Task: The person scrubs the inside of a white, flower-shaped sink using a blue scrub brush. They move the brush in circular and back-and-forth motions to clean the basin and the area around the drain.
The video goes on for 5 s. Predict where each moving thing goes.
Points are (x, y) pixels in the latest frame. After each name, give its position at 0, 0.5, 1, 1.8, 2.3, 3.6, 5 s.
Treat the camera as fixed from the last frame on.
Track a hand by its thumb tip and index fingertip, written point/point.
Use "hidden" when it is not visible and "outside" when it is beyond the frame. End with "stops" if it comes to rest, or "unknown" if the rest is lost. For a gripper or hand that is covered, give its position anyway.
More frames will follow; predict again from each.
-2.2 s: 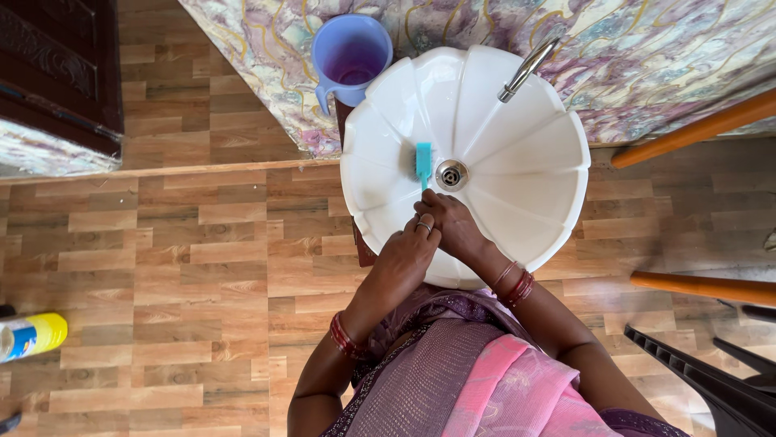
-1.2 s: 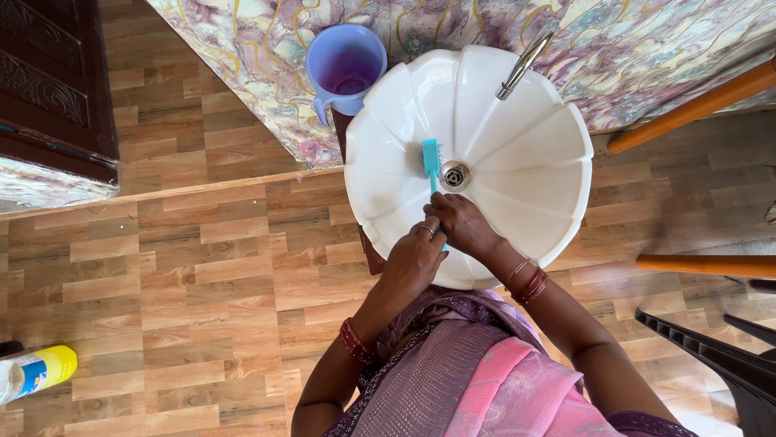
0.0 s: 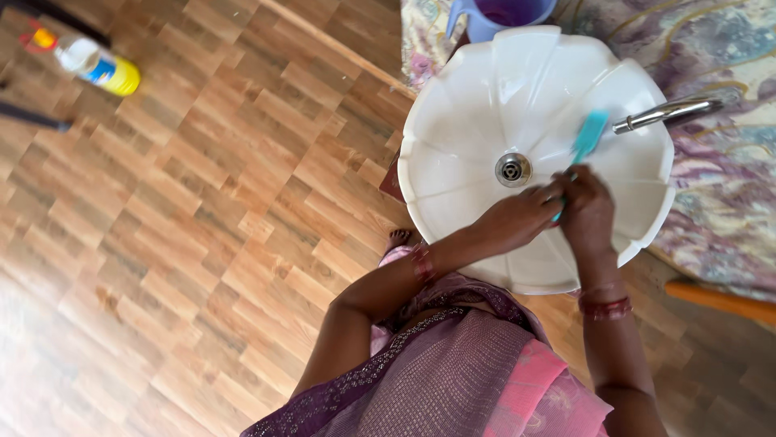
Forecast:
turquoise scrub brush: (578, 155) (560, 162) (530, 160) (579, 181) (571, 179) (531, 187) (490, 169)
left hand: (555, 230)/(551, 212) (602, 205)/(589, 190) (612, 175)/(599, 162) (653, 182)/(636, 167) (632, 179)/(631, 162) (551, 189)/(549, 184) (516, 188)/(506, 177)
right hand: (557, 195)/(552, 181) (573, 185)/(577, 175) (569, 165)/(571, 160) (615, 172)/(615, 168) (596, 175)/(605, 165) (547, 196)/(553, 183) (500, 185)/(495, 175)

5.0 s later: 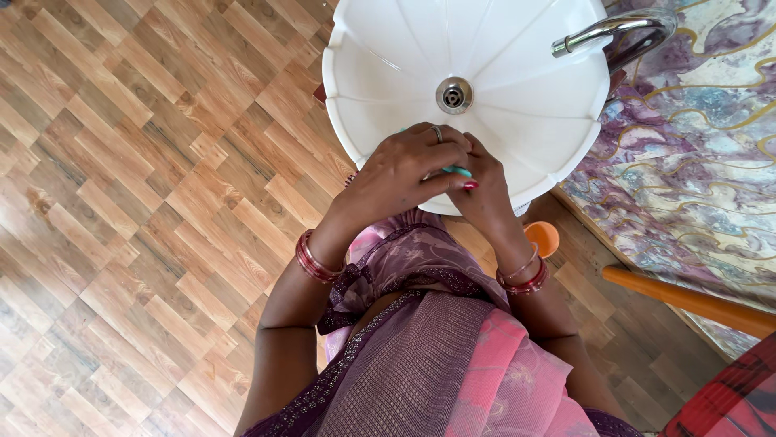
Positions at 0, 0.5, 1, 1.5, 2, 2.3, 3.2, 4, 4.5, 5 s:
turquoise scrub brush: (436, 155) (436, 144) (413, 113) (415, 107) (403, 97) (411, 76) (429, 36) (402, 116) (416, 152) (419, 165)
left hand: (459, 183)/(451, 169) (457, 167)/(450, 152) (438, 150)/(433, 133) (421, 126)/(423, 100) (405, 98)/(412, 73) (407, 81)/(401, 56) (421, 38)/(422, 12) (414, 120)/(411, 98) (421, 177)/(414, 154) (419, 217)/(418, 186)
right hand: (447, 174)/(443, 162) (440, 158)/(434, 147) (418, 138)/(422, 114) (416, 121)/(418, 111) (409, 105)/(417, 94) (412, 86)/(418, 63) (428, 44)/(436, 25) (407, 131)/(415, 123) (410, 166)/(420, 153) (421, 201)/(430, 187)

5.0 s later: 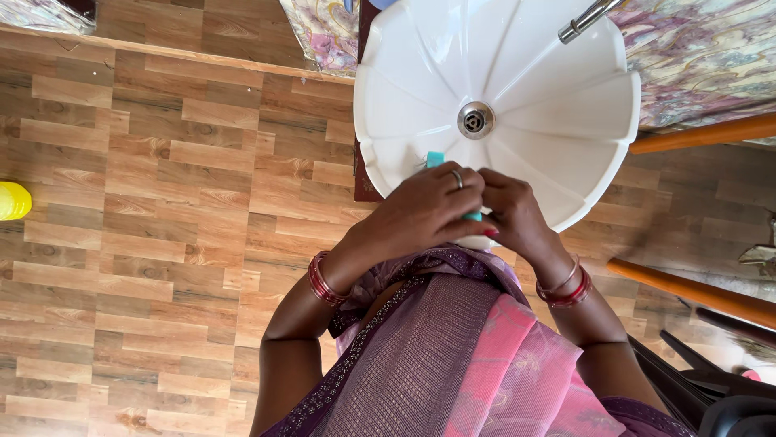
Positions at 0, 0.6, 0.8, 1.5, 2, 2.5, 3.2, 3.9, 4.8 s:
turquoise scrub brush: (449, 185) (463, 175) (468, 200) (487, 206) (482, 175) (467, 170) (468, 193) (483, 167) (519, 111)
left hand: (481, 232)/(461, 205) (492, 236)/(478, 214) (506, 263)/(492, 235) (522, 289)/(516, 262) (514, 262)/(512, 235) (510, 246)/(502, 227) (526, 254)/(513, 234) (535, 228)/(523, 213) (545, 191)/(544, 174)
right hand: (466, 211)/(467, 195) (481, 207)/(480, 198) (495, 231)/(490, 217) (506, 250)/(500, 236) (500, 230)/(488, 206) (498, 217)/(485, 195) (521, 223)/(499, 208) (521, 197)/(503, 182) (541, 149)/(523, 137)

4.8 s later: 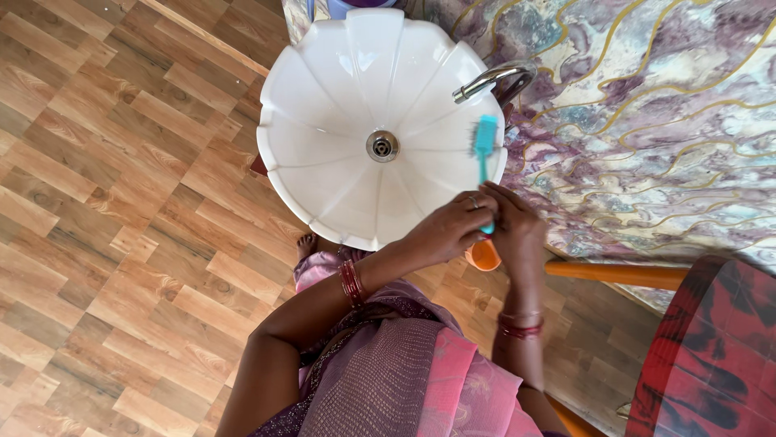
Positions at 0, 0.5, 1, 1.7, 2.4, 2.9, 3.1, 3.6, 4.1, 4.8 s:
turquoise scrub brush: (483, 165) (455, 188) (434, 219) (413, 212) (398, 202) (398, 191) (362, 203) (347, 186) (344, 156) (375, 145)
left hand: (482, 240)/(486, 224) (472, 242)/(471, 229) (475, 274)/(473, 255) (455, 267)/(451, 247) (437, 257)/(434, 237) (427, 255)/(425, 243) (427, 261)/(426, 245) (418, 246)/(414, 229) (380, 225)/(391, 202) (355, 200)/(364, 189)
right hand: (490, 204)/(479, 188) (470, 219)/(463, 199) (466, 249)/(459, 227) (446, 245)/(439, 224) (420, 238)/(414, 214) (413, 239)/(404, 211) (404, 242)/(398, 217) (390, 230)/(383, 201) (374, 200)/(368, 174) (368, 184)/(364, 158)

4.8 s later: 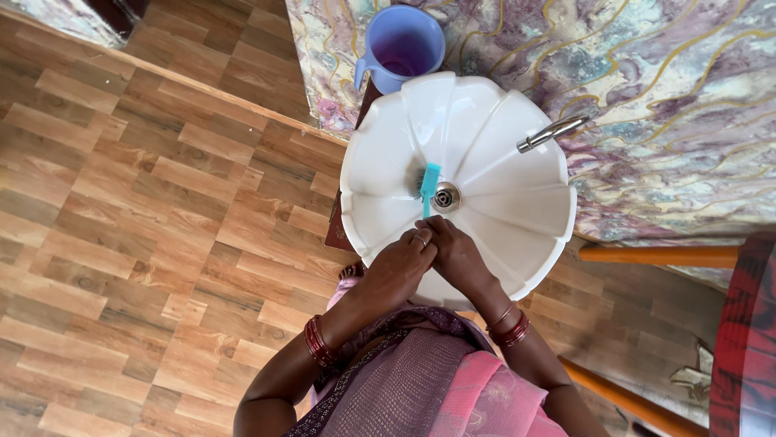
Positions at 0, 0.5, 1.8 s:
turquoise scrub brush: (427, 204) (421, 182) (442, 159)
left hand: (419, 259)/(425, 247) (409, 238)/(407, 223) (423, 221)/(426, 206)
right hand: (426, 239)/(418, 218) (413, 214)/(407, 195) (430, 202)/(427, 182)

